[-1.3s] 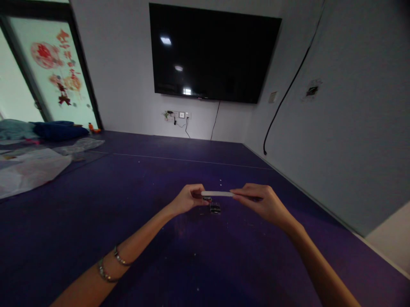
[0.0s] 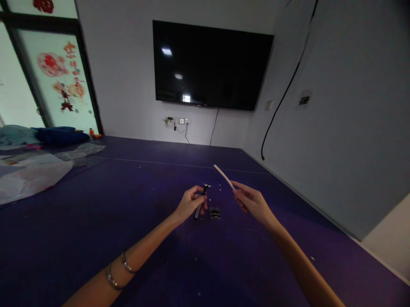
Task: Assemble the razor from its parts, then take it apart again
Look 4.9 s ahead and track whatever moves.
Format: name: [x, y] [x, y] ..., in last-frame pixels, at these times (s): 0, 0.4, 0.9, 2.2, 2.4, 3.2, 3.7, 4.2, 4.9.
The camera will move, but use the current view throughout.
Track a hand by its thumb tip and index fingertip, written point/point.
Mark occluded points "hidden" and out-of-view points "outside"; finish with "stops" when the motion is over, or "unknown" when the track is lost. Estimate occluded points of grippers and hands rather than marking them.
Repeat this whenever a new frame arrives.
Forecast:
white toothbrush: [231, 186] [228, 190] [220, 203] [219, 209] [217, 213] [218, 215] [218, 214] [219, 208] [216, 215]
black and silver razor handle: [201, 202] [198, 198] [199, 194] stops
left hand: [208, 196]/[205, 195] [200, 187]/[207, 192] [204, 191]/[205, 191] [205, 195]/[207, 193] stops
right hand: [235, 191]/[229, 182] [228, 192]/[225, 185] [221, 206]/[217, 198] [220, 212]/[216, 204] [217, 217]/[215, 208] [219, 217]/[216, 208] [219, 217]/[216, 208] [220, 215]/[216, 205] [218, 219]/[214, 210]

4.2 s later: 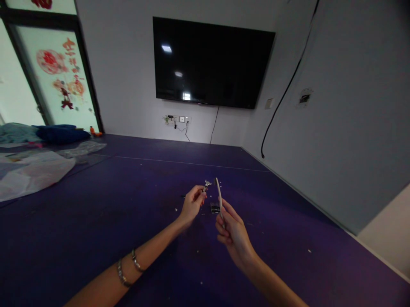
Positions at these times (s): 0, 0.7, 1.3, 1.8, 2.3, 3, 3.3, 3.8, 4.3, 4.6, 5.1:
white toothbrush: [220, 204] [217, 210] [220, 204] [217, 209] [217, 210] [217, 209] [219, 202] [224, 197] [240, 184] [237, 185] [230, 190]
right hand: [221, 209]/[217, 201] [219, 214]/[215, 206] [220, 211]/[217, 202] [218, 214]/[214, 205] [218, 213]/[214, 205] [218, 213]/[214, 205] [218, 209]/[216, 200] [224, 203]/[221, 194] [239, 185]/[237, 181] [238, 189]/[235, 184] [234, 194]/[226, 188]

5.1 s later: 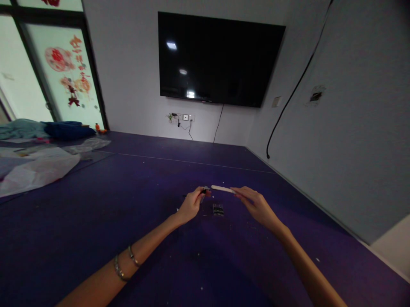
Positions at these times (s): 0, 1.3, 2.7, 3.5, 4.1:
black and silver razor handle: [202, 194] [205, 200] [203, 199] [207, 204] [204, 199]

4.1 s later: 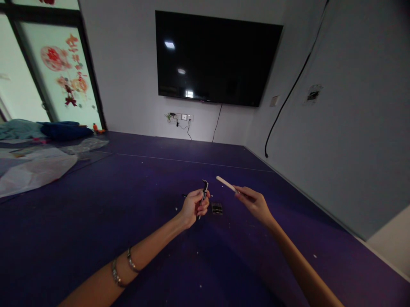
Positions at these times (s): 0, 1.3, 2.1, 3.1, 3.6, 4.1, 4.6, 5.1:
white toothbrush: [235, 190] [214, 202] [212, 205] [211, 206] [214, 204] [211, 209] [212, 208] [222, 184]
right hand: [238, 195]/[233, 189] [213, 208]/[211, 212] [211, 213]/[208, 217] [210, 213]/[205, 216] [213, 211]/[210, 216] [211, 213]/[206, 216] [211, 216]/[206, 217] [222, 184]/[220, 190]

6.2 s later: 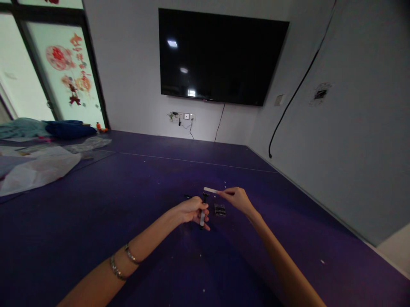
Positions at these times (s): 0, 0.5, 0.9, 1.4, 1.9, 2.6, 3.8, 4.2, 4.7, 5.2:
white toothbrush: [222, 194] [223, 195] [224, 195] [224, 195] [224, 194] [222, 196] [229, 185] [227, 204] [212, 228] [211, 229]
black and silver razor handle: [203, 213] [203, 213] [203, 212] [204, 213] [204, 213] [204, 214] [203, 196] [199, 189] [201, 191] [201, 193]
left hand: [209, 206]/[208, 206] [212, 207]/[208, 208] [211, 206]/[207, 207] [210, 206]/[209, 207] [212, 206]/[210, 207] [212, 207]/[210, 207] [210, 193]/[208, 192] [206, 186]/[205, 185] [208, 188]/[207, 188] [208, 190]/[207, 190]
right hand: [219, 192]/[220, 197] [220, 193]/[222, 199] [222, 194]/[223, 201] [222, 194]/[223, 200] [222, 193]/[223, 198] [219, 193]/[221, 199] [228, 188]/[226, 190] [223, 198]/[226, 204] [212, 217]/[215, 220] [210, 214]/[216, 220]

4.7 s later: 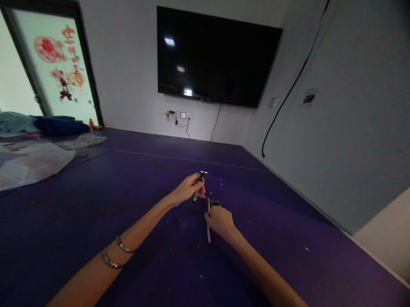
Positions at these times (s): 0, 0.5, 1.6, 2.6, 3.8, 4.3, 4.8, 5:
black and silver razor handle: [199, 187] [199, 188] [198, 190] [200, 194] [206, 200] stops
razor blade cartridge: [216, 202] [216, 202] [215, 203] [215, 193] [211, 184] stops
left hand: [205, 184]/[205, 184] [205, 185]/[204, 185] [204, 188]/[204, 188] [208, 194]/[203, 191] [214, 201]/[206, 198] [215, 201]/[210, 198] [215, 200]/[206, 199] [214, 200]/[204, 199]
right hand: [208, 212]/[211, 215] [207, 209]/[212, 215] [218, 204]/[215, 204] [220, 195]/[215, 191] [215, 189]/[212, 183] [215, 189]/[213, 184] stops

